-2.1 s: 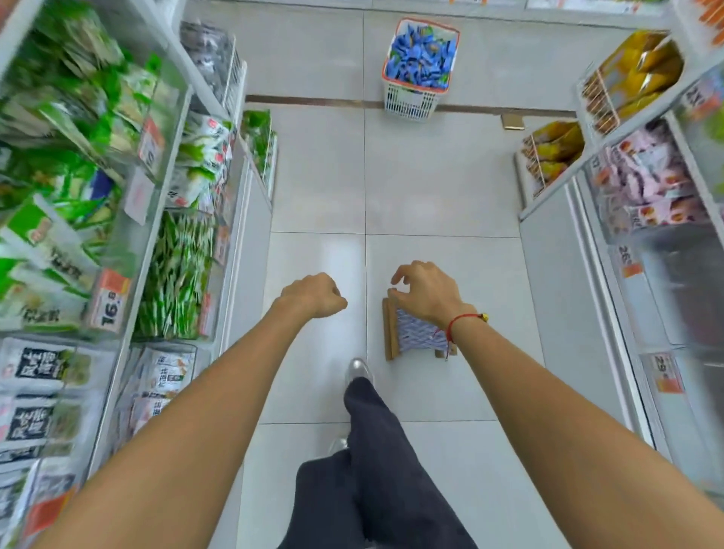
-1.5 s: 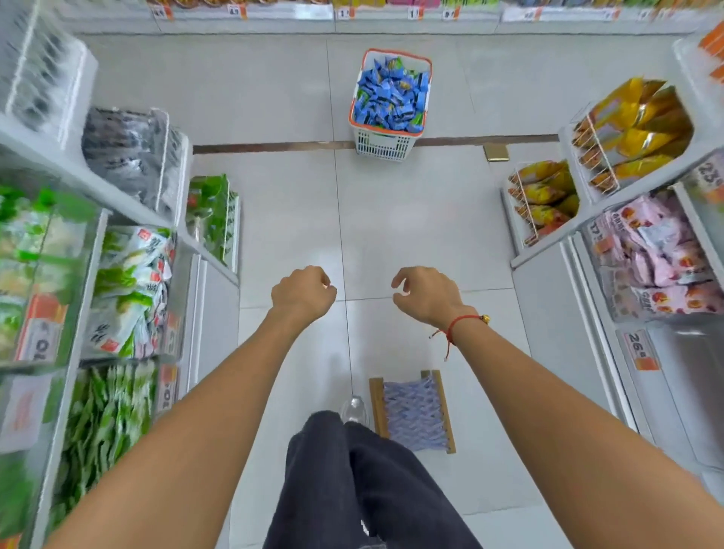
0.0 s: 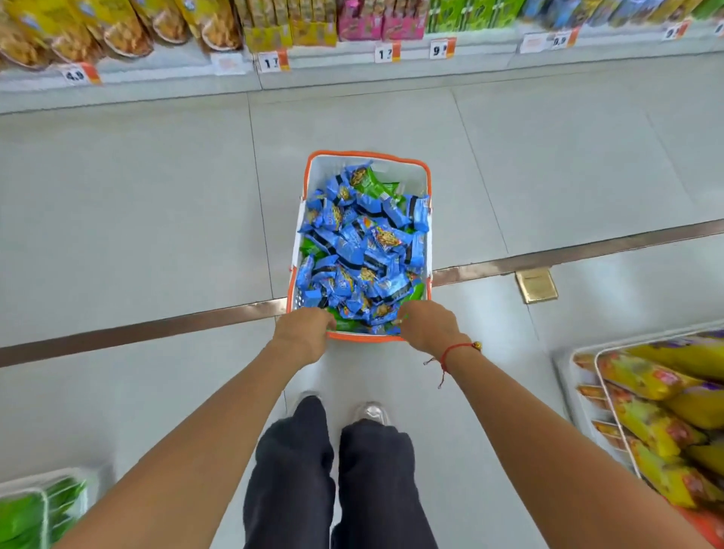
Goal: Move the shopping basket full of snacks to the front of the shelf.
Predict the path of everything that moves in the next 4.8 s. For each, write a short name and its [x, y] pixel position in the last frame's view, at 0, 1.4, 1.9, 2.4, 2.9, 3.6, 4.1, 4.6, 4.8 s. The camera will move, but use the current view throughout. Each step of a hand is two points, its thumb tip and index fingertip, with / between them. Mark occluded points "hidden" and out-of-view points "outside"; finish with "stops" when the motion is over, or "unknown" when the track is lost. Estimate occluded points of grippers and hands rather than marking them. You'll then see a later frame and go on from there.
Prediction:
white shopping basket with orange handles: [362, 246] [391, 321] [393, 324] [398, 336] [464, 419] outside outside outside outside
left hand: [323, 330]/[335, 320] [300, 308]/[283, 300] [295, 301]/[281, 305] [282, 287]/[266, 300] [259, 287]/[226, 302] [322, 377]/[278, 365] outside outside outside
right hand: [411, 321]/[405, 315] [420, 305]/[418, 305] [482, 320]/[495, 323] [518, 343]/[522, 351] [710, 497]/[717, 496] outside outside unknown

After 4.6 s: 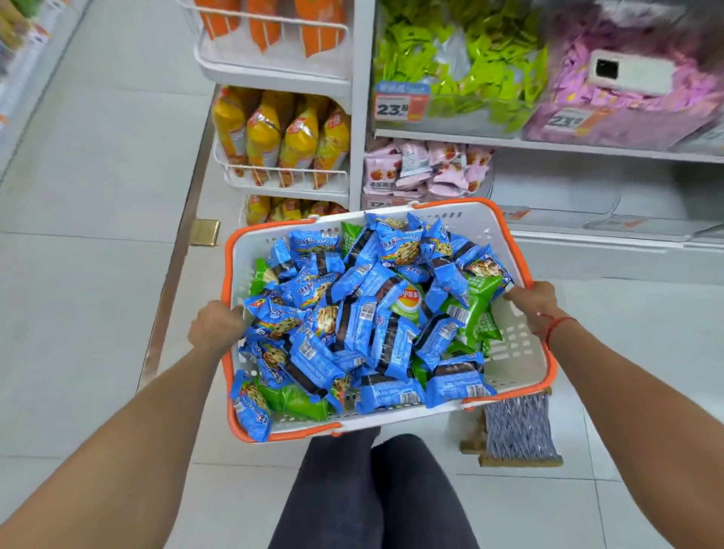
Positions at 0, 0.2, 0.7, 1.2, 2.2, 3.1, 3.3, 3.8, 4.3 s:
white shopping basket with orange handles: [387, 319] [428, 301] [505, 275] [536, 253] [596, 289] [517, 306] [515, 308] stops
left hand: [239, 307]/[226, 322] [278, 288]/[263, 301] [355, 262]/[339, 277] [384, 243]/[374, 261] [473, 288]/[468, 300] [439, 286]/[436, 294] [436, 287]/[433, 295] [438, 291]/[427, 287] [441, 276]/[434, 272]
right hand: [508, 294]/[515, 294] [539, 291]/[545, 292] [599, 273]/[600, 276] [620, 264]/[624, 267] [661, 295]/[662, 297] [571, 306]/[570, 309] [567, 300]/[568, 306] [556, 289]/[561, 289] [557, 279]/[571, 275]

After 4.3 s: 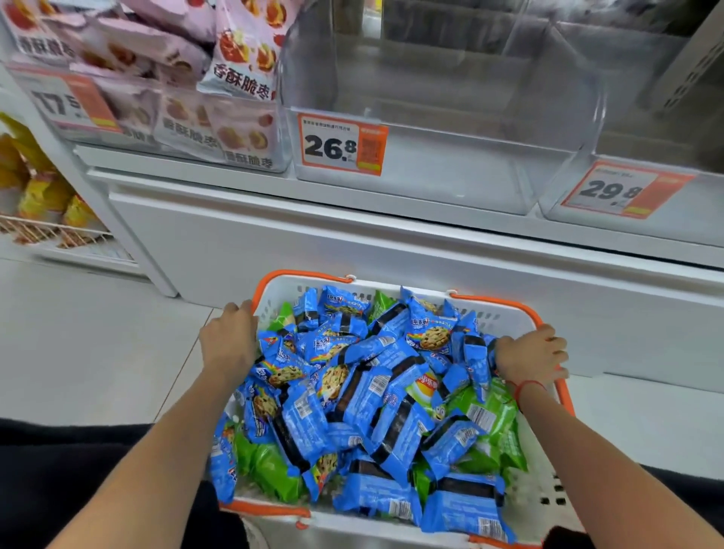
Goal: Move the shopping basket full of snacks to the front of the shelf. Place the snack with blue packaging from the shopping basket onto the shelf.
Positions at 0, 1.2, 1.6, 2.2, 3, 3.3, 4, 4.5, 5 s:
white shopping basket with orange handles: [390, 408] [303, 249] stops
blue cookie packet: [430, 326] [422, 306] [382, 148] [371, 85] [351, 88] stops
left hand: [255, 311]/[248, 304] [413, 288]/[406, 283] [370, 111]/[369, 108] [303, 60]/[299, 44] [302, 62]/[300, 43] [302, 61]/[302, 42] [328, 116]/[333, 102] [373, 328]/[367, 314] [370, 299]/[373, 310]
right hand: [512, 348]/[542, 341] [419, 309]/[422, 287] [385, 150]/[382, 115] [363, 79]/[367, 60] [351, 84]/[351, 63] [352, 96]/[348, 58] [374, 143]/[372, 143] [400, 307]/[387, 282] [419, 330]/[416, 305]

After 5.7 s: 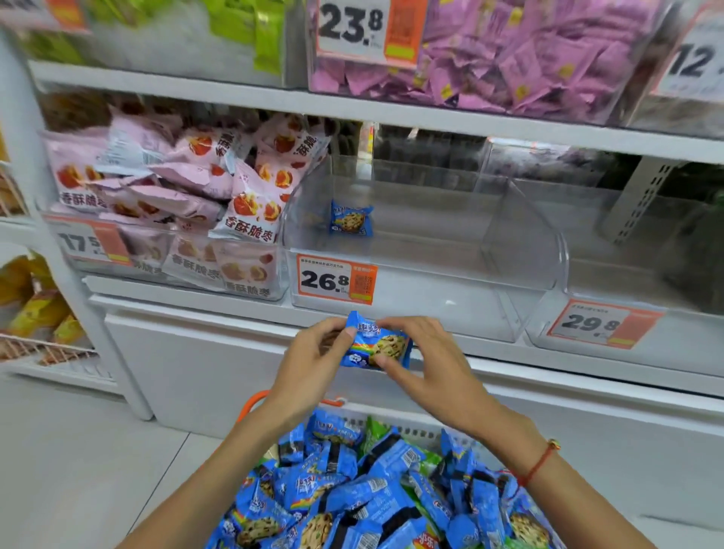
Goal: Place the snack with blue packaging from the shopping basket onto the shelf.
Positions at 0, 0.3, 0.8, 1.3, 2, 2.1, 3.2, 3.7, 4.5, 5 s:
blue cookie packet: [376, 343] [365, 243] [358, 218] [345, 221] [347, 219] [344, 217] [354, 227] [354, 227] hidden hidden
blue cookie packet: [391, 453] [391, 453] hidden hidden hidden hidden [388, 464] [399, 417] [383, 237] [352, 220]
left hand: [356, 326]/[367, 328] [354, 192]/[360, 220] [299, 220]/[295, 197] [297, 222]/[295, 194] [297, 221]/[293, 194] [297, 220]/[294, 193] [370, 484]/[374, 474] [387, 435]/[383, 389] [336, 196]/[341, 204] [298, 213]/[298, 191]
right hand: [376, 357]/[374, 323] [362, 248]/[373, 228] [354, 219]/[357, 207] [346, 218]/[346, 209] [359, 226]/[354, 201] [359, 223]/[354, 203] [409, 474]/[378, 433] [395, 410]/[390, 417] [383, 241]/[381, 216] [352, 224]/[353, 208]

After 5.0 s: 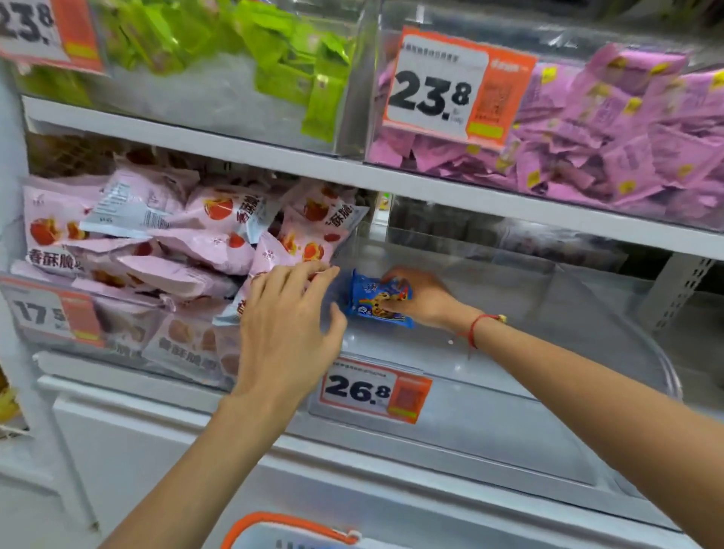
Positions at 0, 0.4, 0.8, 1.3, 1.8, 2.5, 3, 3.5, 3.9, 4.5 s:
blue cookie packet: outside outside outside outside outside outside outside outside outside [447, 313]
left hand: [331, 301]/[331, 271] [325, 305]/[332, 270] [325, 305]/[333, 268] [325, 308]/[331, 269] [334, 310]/[340, 279] outside outside outside outside/[438, 544] [327, 313]/[318, 280]
right hand: [381, 304]/[381, 285] [373, 305]/[371, 281] [368, 303]/[363, 279] [367, 308]/[360, 282] [397, 306]/[389, 289] outside outside [456, 538]/outside [433, 546]/[430, 515] [439, 311]/[461, 284]

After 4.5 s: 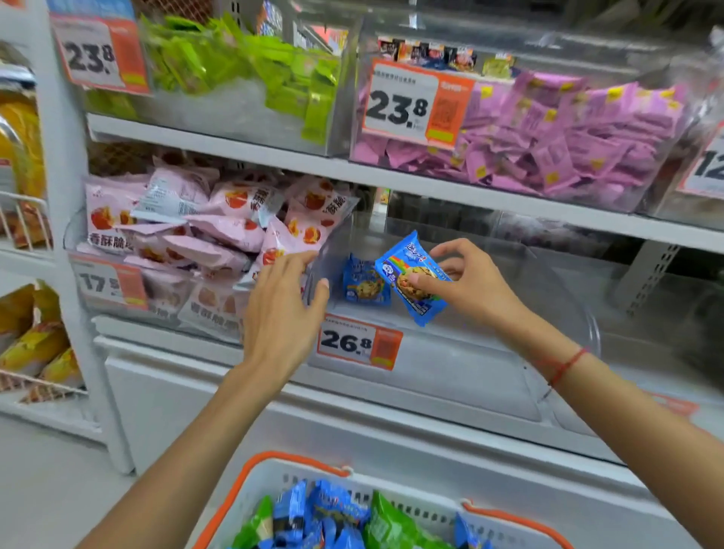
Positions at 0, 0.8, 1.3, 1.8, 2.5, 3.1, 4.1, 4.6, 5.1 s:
blue cookie packet: [413, 277] [362, 284] [359, 283] [362, 288] [360, 288] [360, 288] [360, 288] hidden hidden
blue cookie packet: outside outside outside outside outside [370, 545] [384, 279] [351, 288] [353, 292]
left hand: [320, 278]/[314, 254] [315, 287]/[314, 253] [315, 286]/[316, 251] [316, 288]/[316, 252] [350, 502]/[353, 474] [354, 514]/[350, 504] [316, 292]/[314, 255] stops
right hand: [407, 276]/[427, 256] [356, 291]/[371, 266] [354, 289]/[364, 262] [366, 282]/[374, 276] [395, 536]/[391, 515] [374, 543]/[375, 542] [388, 281]/[390, 262] [355, 290]/[357, 274] [362, 296]/[359, 278]

